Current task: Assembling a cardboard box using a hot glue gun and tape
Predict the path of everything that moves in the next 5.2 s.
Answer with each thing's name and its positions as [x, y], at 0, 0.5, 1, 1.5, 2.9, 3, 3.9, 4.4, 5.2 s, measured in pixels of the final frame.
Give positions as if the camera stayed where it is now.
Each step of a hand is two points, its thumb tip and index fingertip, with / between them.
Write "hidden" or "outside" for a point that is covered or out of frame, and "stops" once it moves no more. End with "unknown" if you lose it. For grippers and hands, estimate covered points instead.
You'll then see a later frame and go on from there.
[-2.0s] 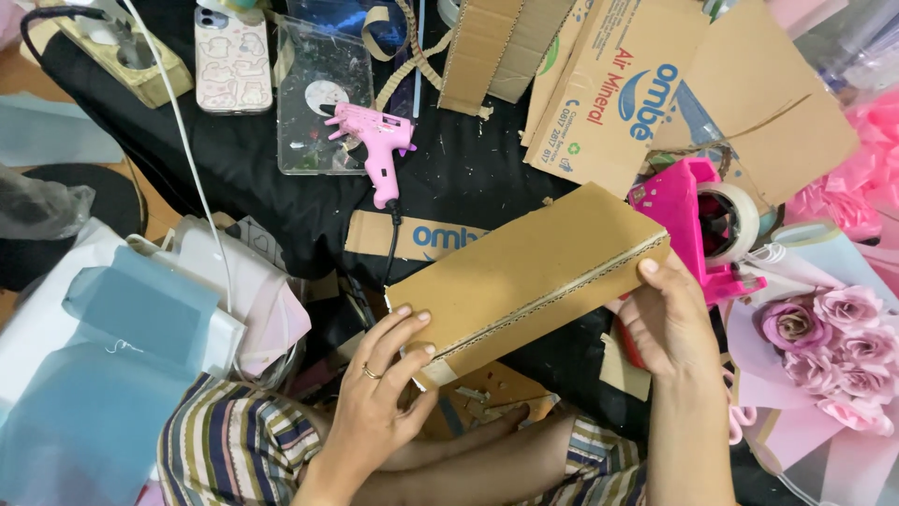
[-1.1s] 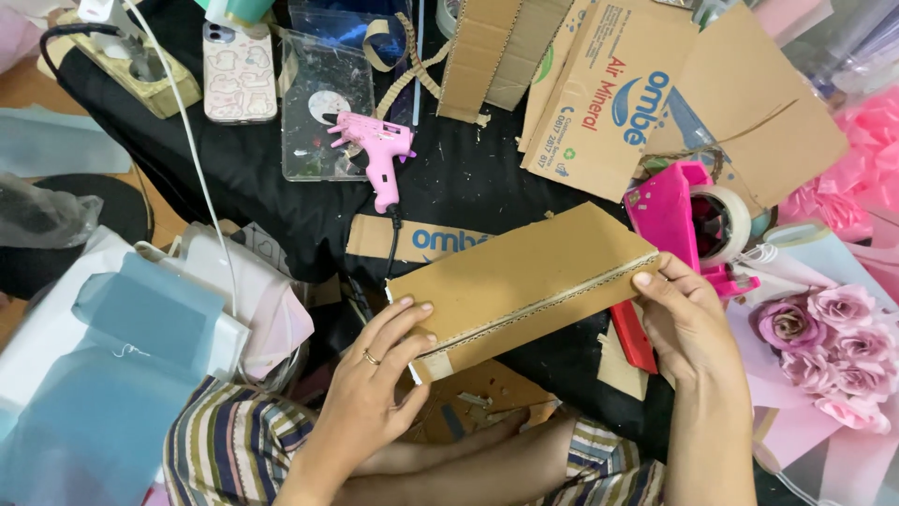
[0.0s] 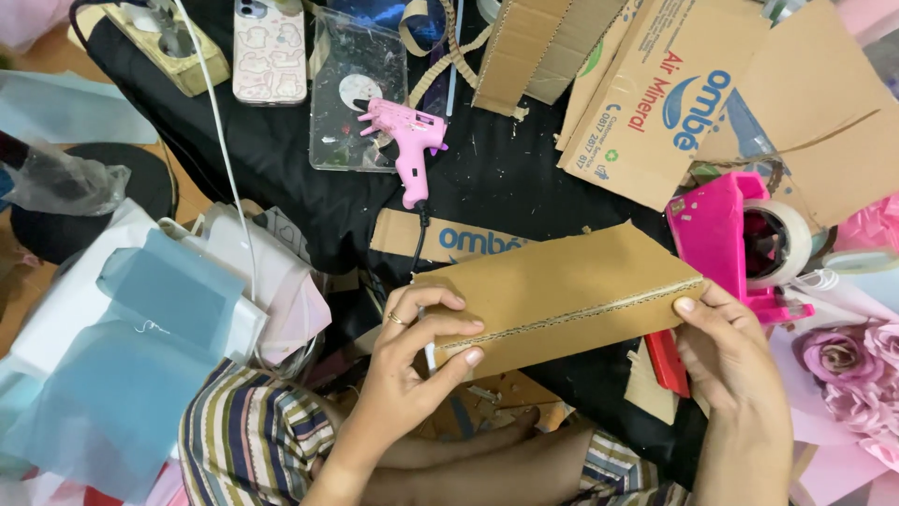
long brown cardboard box: [556, 298] [556, 299] [533, 319] [527, 323] [510, 322] stops
left hand: [478, 348]/[479, 331] [473, 353]/[494, 332] [580, 345]/[603, 335] [613, 345]/[617, 357] [618, 361]/[648, 323] stops
right hand: [676, 307]/[667, 277] [676, 319]/[671, 303] [653, 354]/[644, 342] [644, 365]/[638, 349] [623, 360]/[633, 354] [624, 360]/[633, 353] [620, 362]/[624, 348] stops

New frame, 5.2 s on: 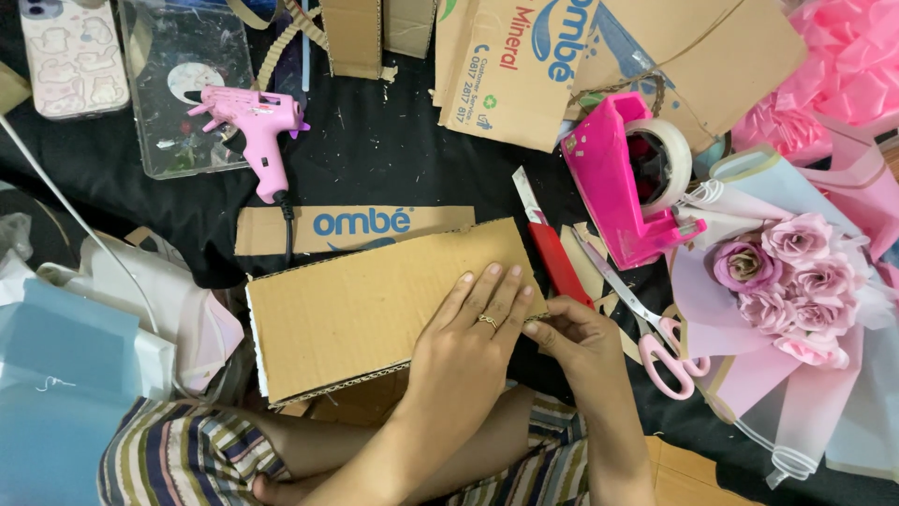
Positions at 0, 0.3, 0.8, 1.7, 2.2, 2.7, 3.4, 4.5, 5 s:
left hand: [507, 328]/[531, 287] [507, 328]/[530, 286] [484, 333]/[514, 293] [416, 363]/[451, 321] [403, 360]/[446, 321] [422, 360]/[439, 309] [481, 339]/[477, 249] [482, 337]/[482, 250] [486, 333]/[483, 253]
right hand: [523, 326]/[528, 316] [524, 325]/[526, 317] [524, 327]/[527, 317] [530, 327]/[532, 314] [530, 327]/[536, 317] [529, 326]/[536, 319] [528, 326]/[529, 315] [533, 331]/[552, 287] [491, 329]/[477, 314]

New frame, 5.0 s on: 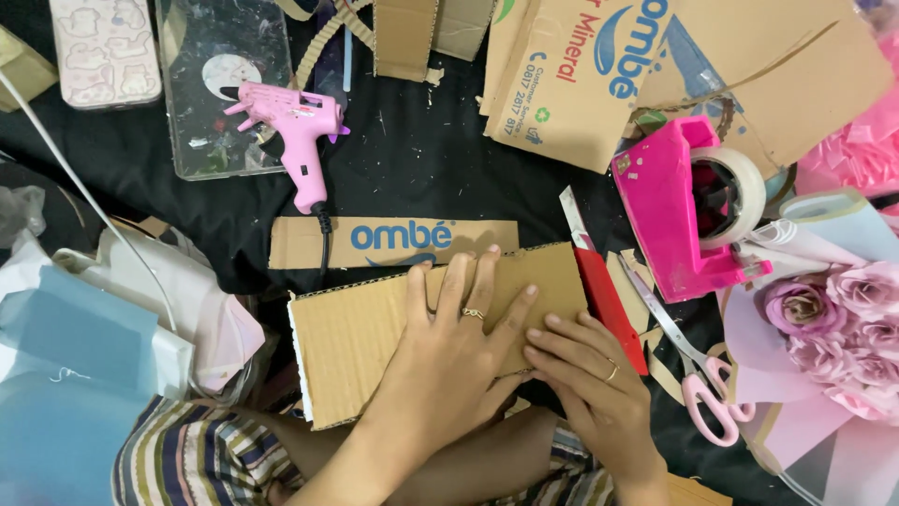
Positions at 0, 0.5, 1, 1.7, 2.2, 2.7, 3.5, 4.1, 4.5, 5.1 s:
long brown cardboard box: [441, 333] [439, 335] [436, 334] [434, 331] [441, 327] [440, 327] [433, 317] [435, 325] [372, 260] [176, 278]
pink tape dispenser: [685, 208] [685, 208] [685, 208] [685, 208] [685, 208] [685, 208] [685, 208] [685, 208] [685, 208] [704, 206]
left hand: [533, 372]/[537, 287] [531, 376]/[538, 290] [529, 376]/[536, 289] [531, 363]/[530, 281] [466, 392]/[491, 306] [395, 415]/[395, 339] [359, 410]/[362, 357] [348, 422]/[345, 346] [216, 400]/[276, 318] [97, 444]/[185, 366]
right hand: [539, 368]/[526, 352] [553, 366]/[550, 348] [566, 361]/[563, 339] [585, 340]/[565, 327] [583, 348]/[560, 339] [580, 340]/[562, 334] [572, 331]/[559, 321] [588, 349]/[558, 328] [733, 295]/[793, 263] [728, 249]/[789, 246]

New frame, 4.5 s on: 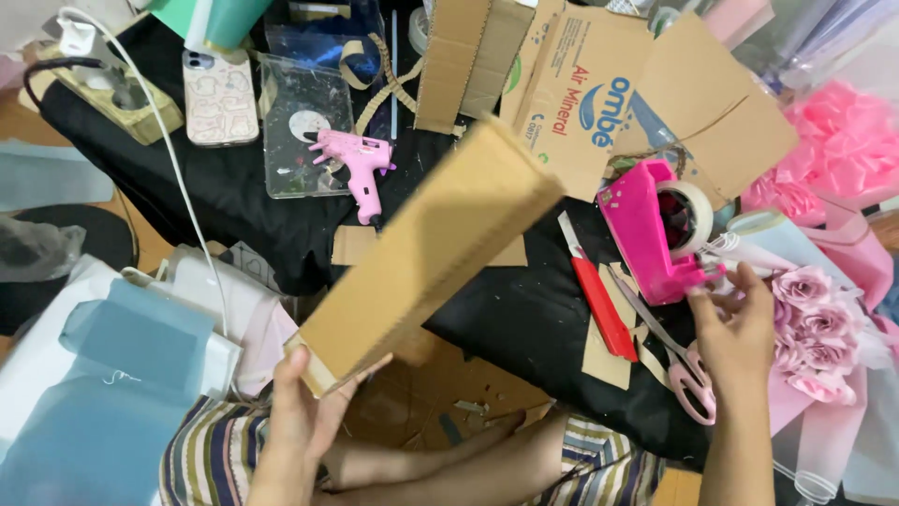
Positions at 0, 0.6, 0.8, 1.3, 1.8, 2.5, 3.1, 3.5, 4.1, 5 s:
long brown cardboard box: [421, 256] [279, 261] [284, 253] [373, 262] [416, 269] [419, 268] [424, 270] [431, 262] [439, 249] [440, 245]
pink tape dispenser: [656, 229] [670, 221] [632, 215] [527, 238] [534, 232] [538, 223] stops
strip of clear tape: hidden hidden hidden hidden hidden hidden [571, 306] [568, 310] [581, 287] [432, 350]
left hand: [306, 352]/[340, 304] [213, 383]/[270, 338] [215, 396]/[248, 334] [381, 392]/[322, 364] [426, 379]/[387, 349] [434, 372]/[391, 342] [437, 370]/[397, 339] [442, 359]/[404, 333] [444, 357]/[423, 322] [442, 362]/[403, 345]
right hand: [699, 288]/[741, 264] [691, 253]/[735, 249] [652, 265]/[689, 256] [565, 272]/[570, 272] [575, 249]/[579, 258] [601, 324]/[613, 335] [571, 345]/[566, 350] [563, 347]/[574, 317] [569, 302]/[582, 303] [447, 350]/[463, 362]

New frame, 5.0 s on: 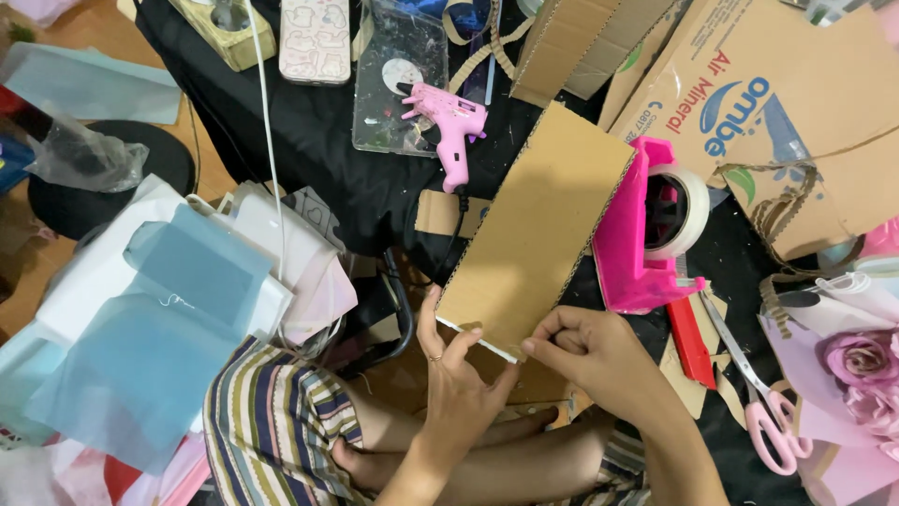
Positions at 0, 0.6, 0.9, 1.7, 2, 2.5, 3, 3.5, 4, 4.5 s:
long brown cardboard box: [535, 232] [526, 227] [524, 225] [522, 218] [513, 222] [545, 237] [503, 273] [490, 311] [494, 328] [515, 326]
strip of clear tape: [506, 342] [512, 345] [509, 353] [492, 346] [498, 343] [480, 359] hidden hidden hidden hidden
left hand: [512, 356]/[481, 332] [505, 349]/[487, 323] [500, 352]/[474, 328] [509, 361]/[468, 328] [506, 360]/[461, 323] [457, 349]/[448, 321] [458, 400]/[375, 323] [458, 405]/[410, 311] [499, 390]/[466, 289] [512, 383]/[519, 292]
right hand: [524, 345]/[538, 360] [539, 361]/[542, 352] [539, 368]/[558, 341] [515, 348]/[510, 327] [509, 346]/[514, 338] [498, 382]/[526, 352] [599, 306]/[610, 261] [534, 338]/[577, 283] [539, 368]/[547, 335] [569, 364]/[566, 337]

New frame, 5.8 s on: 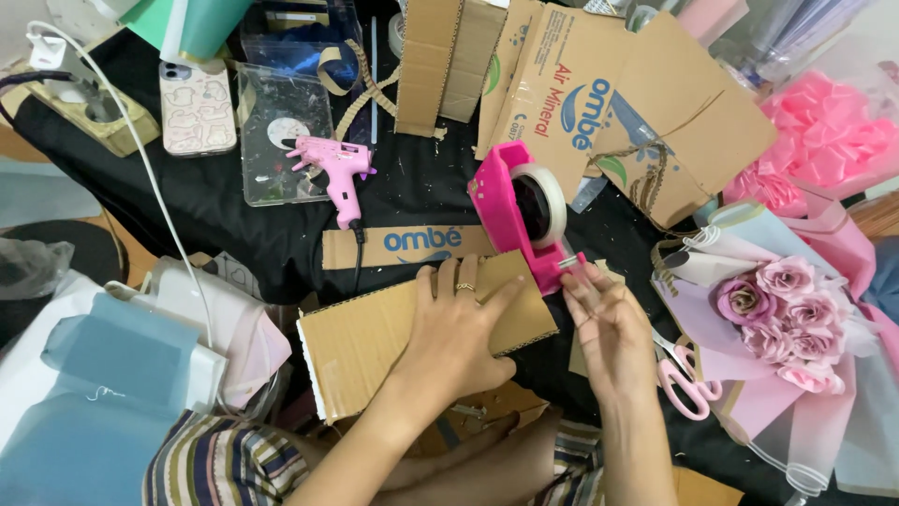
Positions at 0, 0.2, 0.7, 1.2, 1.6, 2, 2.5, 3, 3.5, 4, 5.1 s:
long brown cardboard box: [426, 333] [427, 334] [409, 339] [405, 340] [408, 334] [411, 337] [412, 344] stops
strip of clear tape: [333, 381] [333, 382] [314, 394] [309, 397] [313, 391] [315, 392] [322, 406] [323, 413] hidden hidden [330, 423]
strip of clear tape: hidden hidden [573, 297] [576, 282] [582, 266] [557, 292] [526, 326] [524, 316] [523, 315] [532, 324] [525, 322]
left hand: [500, 365]/[519, 284] [499, 364]/[520, 283] [491, 370]/[507, 285] [500, 359]/[502, 288] [508, 350]/[504, 287] [519, 342]/[501, 281] [511, 343]/[498, 289] [516, 347]/[511, 305] [518, 344]/[509, 317] [522, 336]/[514, 314] [513, 339]/[513, 312]
right hand: [595, 306]/[604, 313] [586, 326]/[595, 336] [572, 329]/[573, 312] [568, 291]/[577, 282] [591, 289]/[586, 284] [600, 302]/[593, 299] [533, 333]/[532, 333] [528, 328]/[529, 335] [520, 323]/[544, 337] [541, 346]/[533, 319] [532, 336]/[527, 321]

